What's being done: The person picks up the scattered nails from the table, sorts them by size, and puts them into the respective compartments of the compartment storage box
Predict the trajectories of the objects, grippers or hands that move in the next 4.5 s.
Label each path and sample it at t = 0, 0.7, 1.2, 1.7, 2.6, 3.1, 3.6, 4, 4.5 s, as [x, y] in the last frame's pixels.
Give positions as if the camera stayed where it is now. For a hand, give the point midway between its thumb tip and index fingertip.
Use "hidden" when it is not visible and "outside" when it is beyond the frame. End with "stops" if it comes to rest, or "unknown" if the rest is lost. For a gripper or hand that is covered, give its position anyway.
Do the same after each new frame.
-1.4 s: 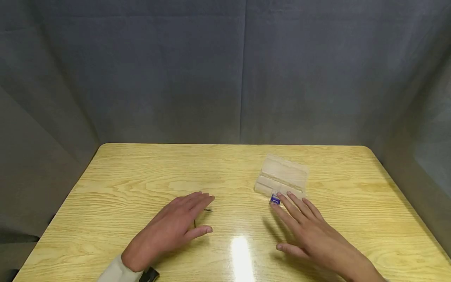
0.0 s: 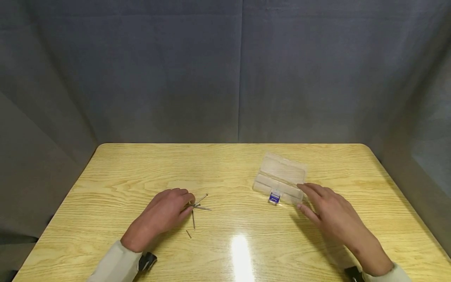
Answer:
long silver nail: [202, 208] [202, 208] [201, 210] [202, 210] [206, 209] [220, 206] [242, 201] [254, 192] [267, 181]
left hand: [196, 202] [197, 205] [196, 203] [195, 202] [199, 201] [212, 198] [232, 194] [244, 185] [257, 175]

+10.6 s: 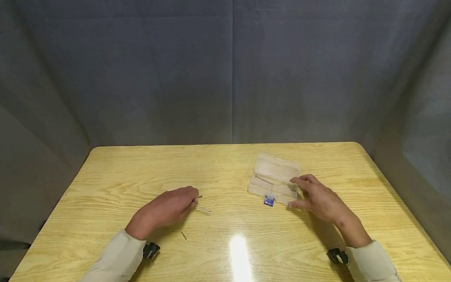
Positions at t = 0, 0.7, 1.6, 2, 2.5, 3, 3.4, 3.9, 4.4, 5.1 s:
long silver nail: [203, 210] [223, 197] [247, 184] [257, 180] [263, 176] [269, 175] [267, 179] stops
left hand: [196, 201] [213, 191] [236, 179] [246, 174] [254, 171] [260, 170] [259, 170] [246, 175] [232, 181] [205, 188]

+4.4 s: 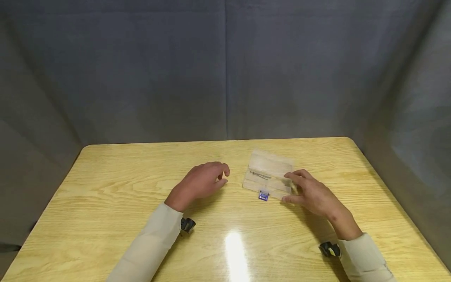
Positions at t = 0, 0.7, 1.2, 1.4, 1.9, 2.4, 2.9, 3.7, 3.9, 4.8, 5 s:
left hand: [228, 177] [200, 186] [192, 191] [191, 193] [191, 195] [190, 195] [190, 196] [191, 192] [195, 190] [215, 182] [216, 183]

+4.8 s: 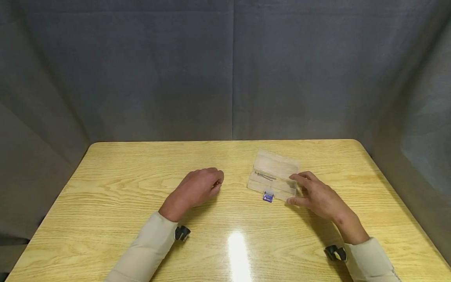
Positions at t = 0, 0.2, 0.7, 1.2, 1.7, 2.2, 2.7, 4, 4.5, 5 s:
medium silver nail: hidden hidden hidden [234, 188] [240, 187] [248, 184] [256, 181] [261, 183] stops
left hand: [219, 182] [220, 182] [225, 184] [232, 184] [239, 182] [247, 179] [256, 176] [263, 175] [255, 179] [244, 180]

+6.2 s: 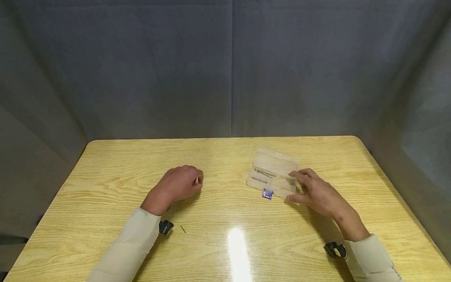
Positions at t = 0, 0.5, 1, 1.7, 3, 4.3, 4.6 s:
medium dark nail: [195, 192] [195, 192] [198, 192] [203, 191] [218, 184] [241, 177] [247, 175]
left hand: [201, 183] [198, 189] [198, 190] [201, 190] [220, 181] [242, 174] [246, 173]

